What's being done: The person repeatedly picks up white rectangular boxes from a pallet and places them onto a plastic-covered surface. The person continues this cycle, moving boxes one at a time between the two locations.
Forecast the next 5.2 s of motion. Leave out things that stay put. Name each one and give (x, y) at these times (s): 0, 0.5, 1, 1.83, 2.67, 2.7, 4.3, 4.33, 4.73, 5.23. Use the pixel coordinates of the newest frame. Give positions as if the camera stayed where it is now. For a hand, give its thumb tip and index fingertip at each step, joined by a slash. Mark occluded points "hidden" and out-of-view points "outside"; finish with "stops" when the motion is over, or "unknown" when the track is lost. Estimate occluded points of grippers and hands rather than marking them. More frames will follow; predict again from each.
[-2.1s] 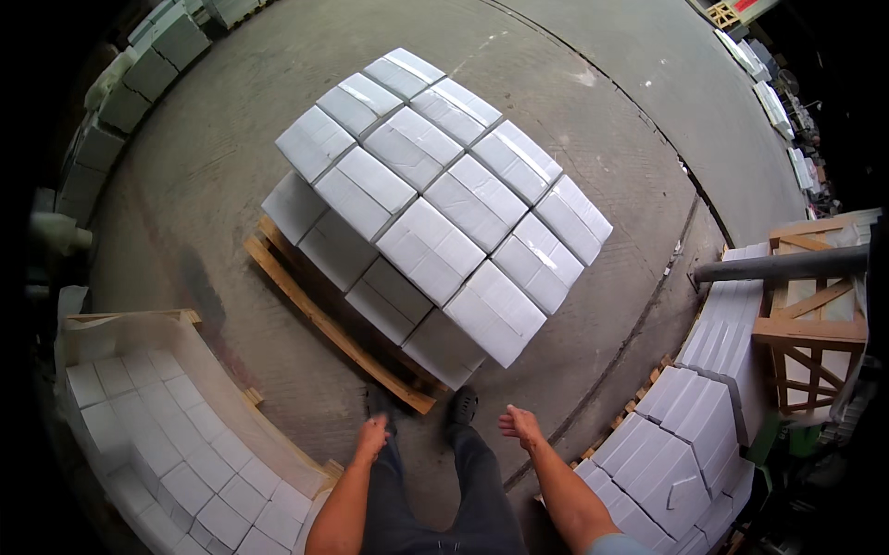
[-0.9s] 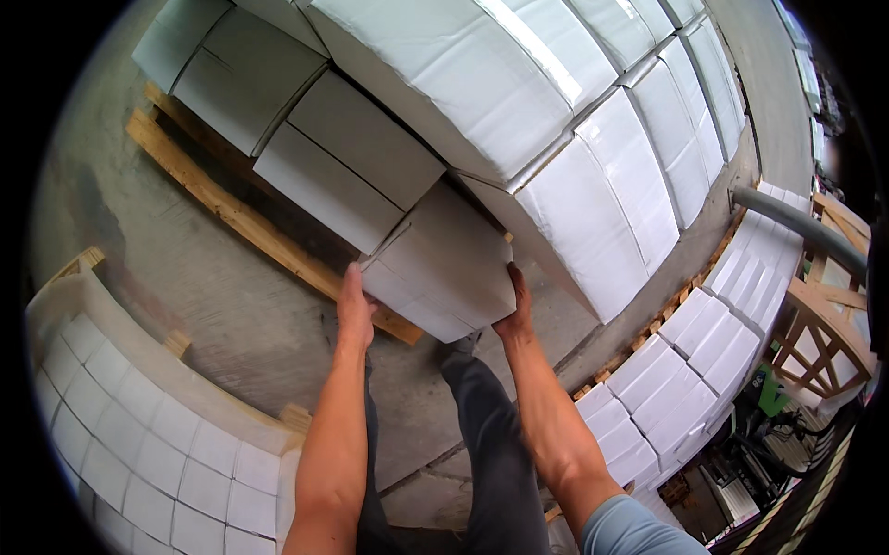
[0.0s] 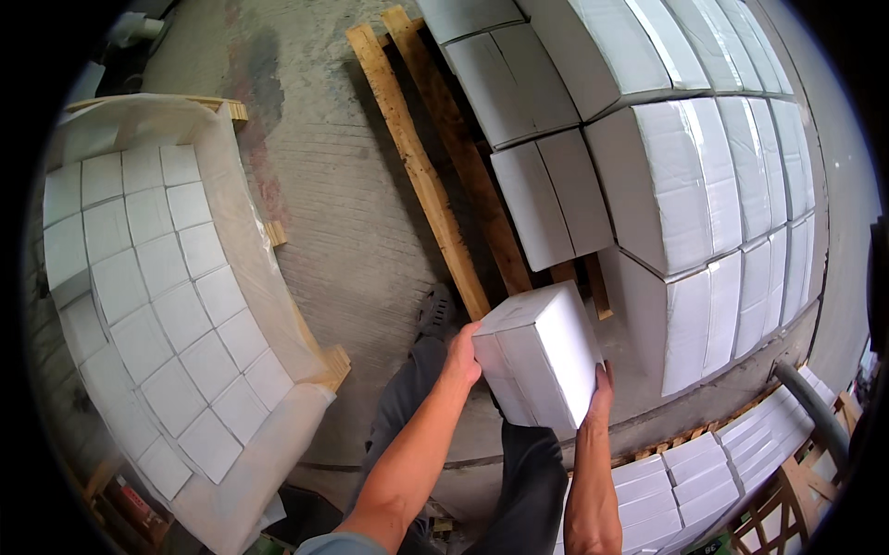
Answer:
white cardboard box: (538, 355) (426, 515) (212, 485) (178, 477) (171, 479) stops
left hand: (477, 322)/(487, 322) (351, 484)/(367, 477) (204, 472)/(212, 464) (173, 492)/(162, 494) (182, 491)/(160, 485) (182, 490)/(160, 485) (176, 467)/(159, 468) (173, 464)/(156, 464) (228, 440)/(226, 424) (325, 271)/(336, 274)
right hand: (599, 365)/(602, 357) (531, 496)/(553, 458) (240, 450)/(253, 446) (202, 423)/(216, 431) (183, 431)/(195, 444) (183, 430)/(196, 442) (522, 523)/(520, 512) (528, 522)/(526, 511) (566, 494)/(557, 485) (569, 419)/(556, 416)

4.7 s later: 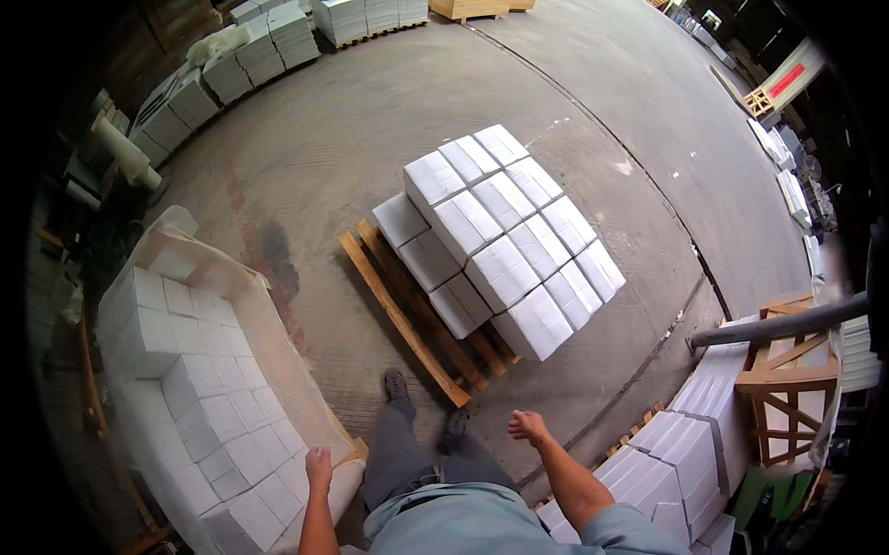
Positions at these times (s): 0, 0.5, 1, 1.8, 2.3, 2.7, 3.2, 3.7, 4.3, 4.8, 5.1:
white cardboard box: (460, 305) (460, 305) (460, 305) (449, 319) (445, 320) (454, 375) (456, 400) (362, 402) (241, 477) (229, 491) (228, 491)
left hand: (325, 448)/(318, 447) (377, 347)/(377, 353) (429, 298)/(425, 304) (409, 312)/(415, 318) (409, 316)/(416, 318) (412, 373)/(419, 378) (406, 419)/(415, 417) (319, 432)/(331, 428) (211, 511)/(227, 508) (239, 486)/(216, 497) (237, 490)/(207, 498)
right hand: (517, 414)/(514, 420) (494, 374)/(491, 381) (490, 319)/(494, 326) (482, 326)/(478, 331) (479, 315)/(478, 316) (493, 365)/(491, 369) (496, 367)/(495, 372) (389, 353)/(390, 361) (239, 430)/(247, 439) (233, 450)/(244, 463) (238, 450)/(248, 463)

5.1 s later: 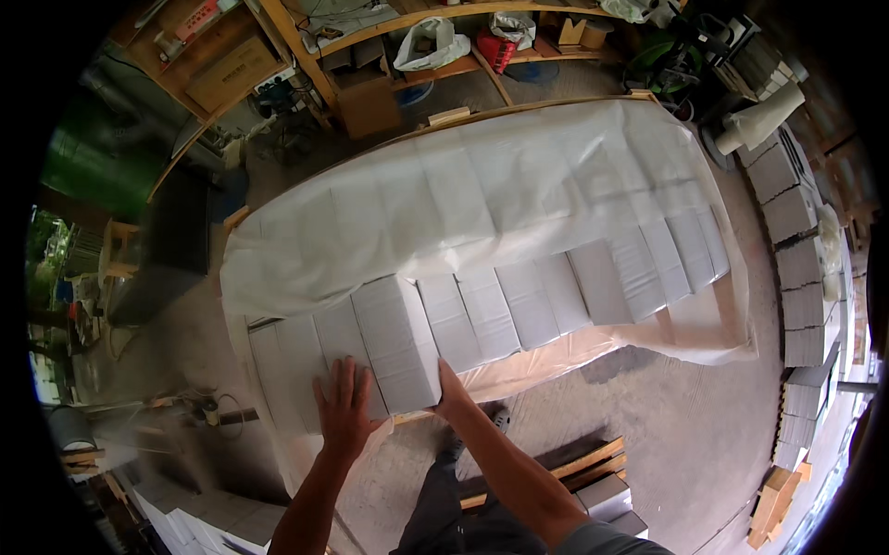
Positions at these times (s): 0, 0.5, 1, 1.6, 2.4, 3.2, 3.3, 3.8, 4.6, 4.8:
left hand: (386, 421)/(368, 374) (379, 411)/(362, 371) (383, 395)/(368, 360) (377, 366)/(358, 331) (590, 451)/(582, 441) (582, 506)/(573, 493) (582, 510)/(573, 495) (573, 507)/(559, 499) (572, 501)/(558, 492) (583, 494)/(568, 492)
right hand: (438, 361)/(417, 364) (452, 377)/(439, 385) (530, 543)/(519, 544) outside outside (538, 547)/(530, 541) (543, 545)/(537, 541) (549, 542)/(539, 537) stops

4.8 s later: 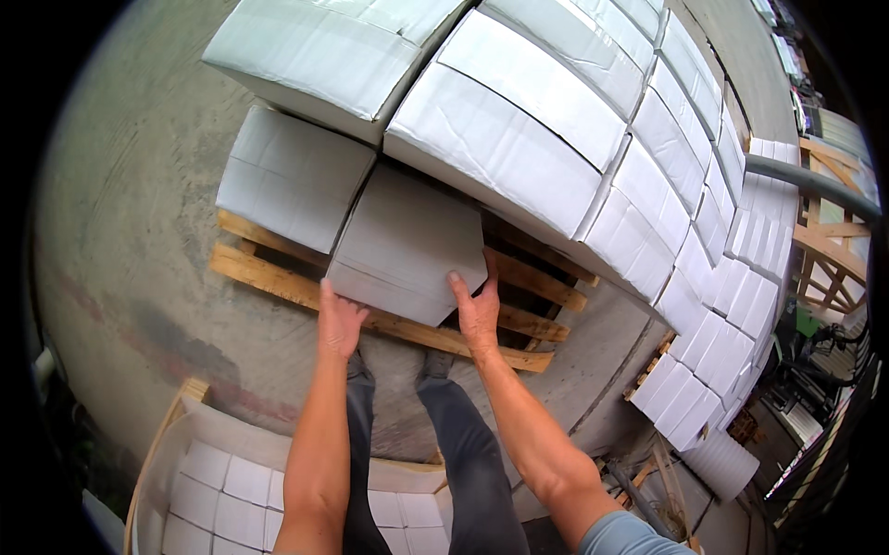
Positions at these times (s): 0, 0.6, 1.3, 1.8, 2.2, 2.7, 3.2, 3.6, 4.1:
white cardboard box: (407, 246) (399, 265) (416, 503) outside outside outside outside outside outside
left hand: (315, 280)/(346, 269) (322, 283)/(336, 276) (342, 520)/(354, 503) outside outside outside outside outside outside
right hand: (458, 272)/(486, 251) (467, 234)/(455, 236) (484, 472)/(466, 466) outside outside outside outside outside outside

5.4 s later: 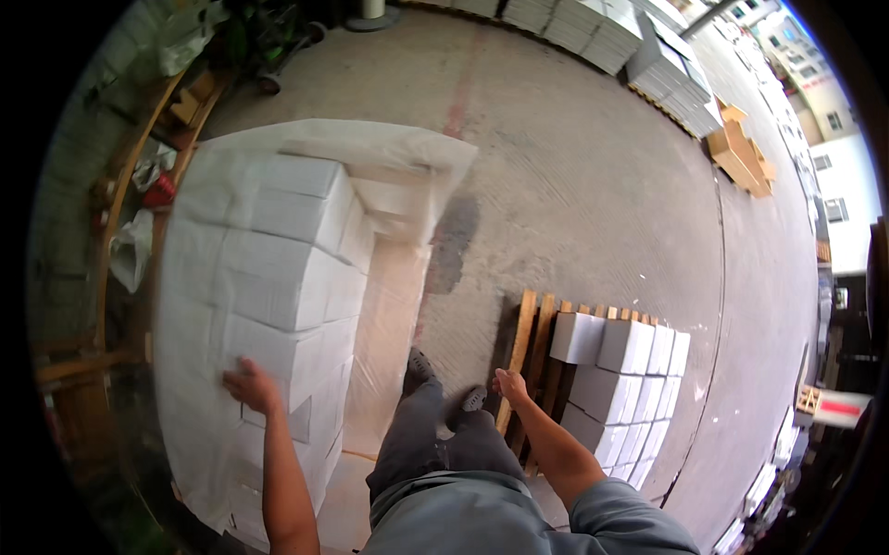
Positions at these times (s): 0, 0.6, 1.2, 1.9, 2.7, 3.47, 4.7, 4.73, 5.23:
white cardboard box: (576, 339) (576, 339) (576, 339) (576, 339) (570, 335) (553, 356) (427, 453) (418, 454) (408, 464)
left hand: (243, 360)/(224, 376) (363, 366)/(343, 356) (513, 302)/(500, 306) (572, 298)/(558, 301) (556, 304)/(554, 310) (520, 328)/(519, 335) (365, 445)/(376, 449) (356, 445)/(372, 452) (350, 462)/(367, 469)
right hand: (495, 371)/(493, 378) (542, 458)/(532, 461) (562, 437)/(551, 436) (570, 375)/(560, 372) (576, 361)/(572, 357) (567, 378)/(558, 373) (461, 397)/(447, 407) (455, 399)/(439, 410) (436, 409)/(427, 421)

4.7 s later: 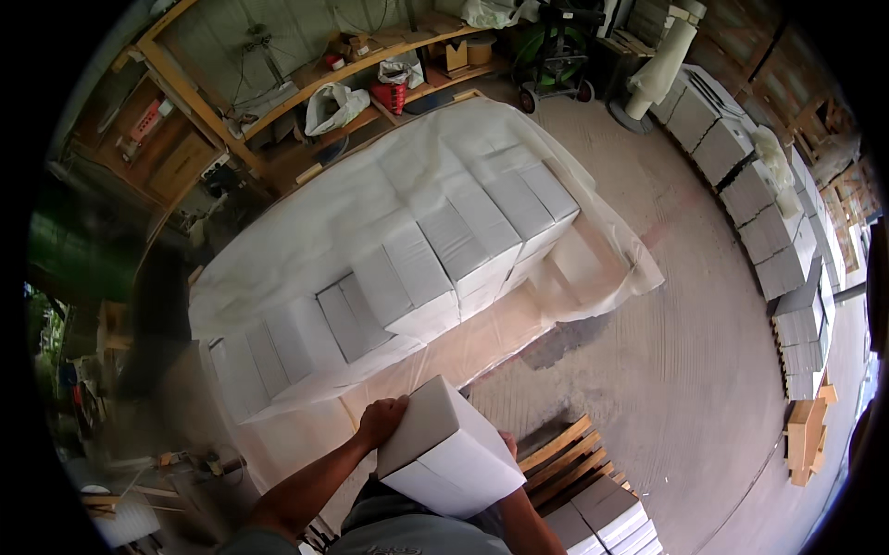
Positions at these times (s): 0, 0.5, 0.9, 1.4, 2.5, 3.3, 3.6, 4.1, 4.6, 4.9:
white cardboard box: (449, 447) (433, 447) (391, 405) (359, 357) (329, 316) (340, 327) stops
left hand: (402, 398)/(402, 414) (383, 403)/(382, 421) (353, 356)/(348, 378) (318, 311)/(313, 307) (341, 364)/(336, 324) (340, 356)/(334, 314) (340, 351)/(332, 311) (328, 355)/(317, 324) (325, 336)/(319, 311) (356, 403)/(356, 382)
right hand: (505, 437)/(485, 434) (483, 431)/(467, 433) (450, 404)/(430, 401) (421, 367)/(400, 360) (404, 344)/(389, 331) (521, 460)/(513, 464) (489, 492)/(480, 492) (443, 540)/(435, 538) outside/(421, 554) outside

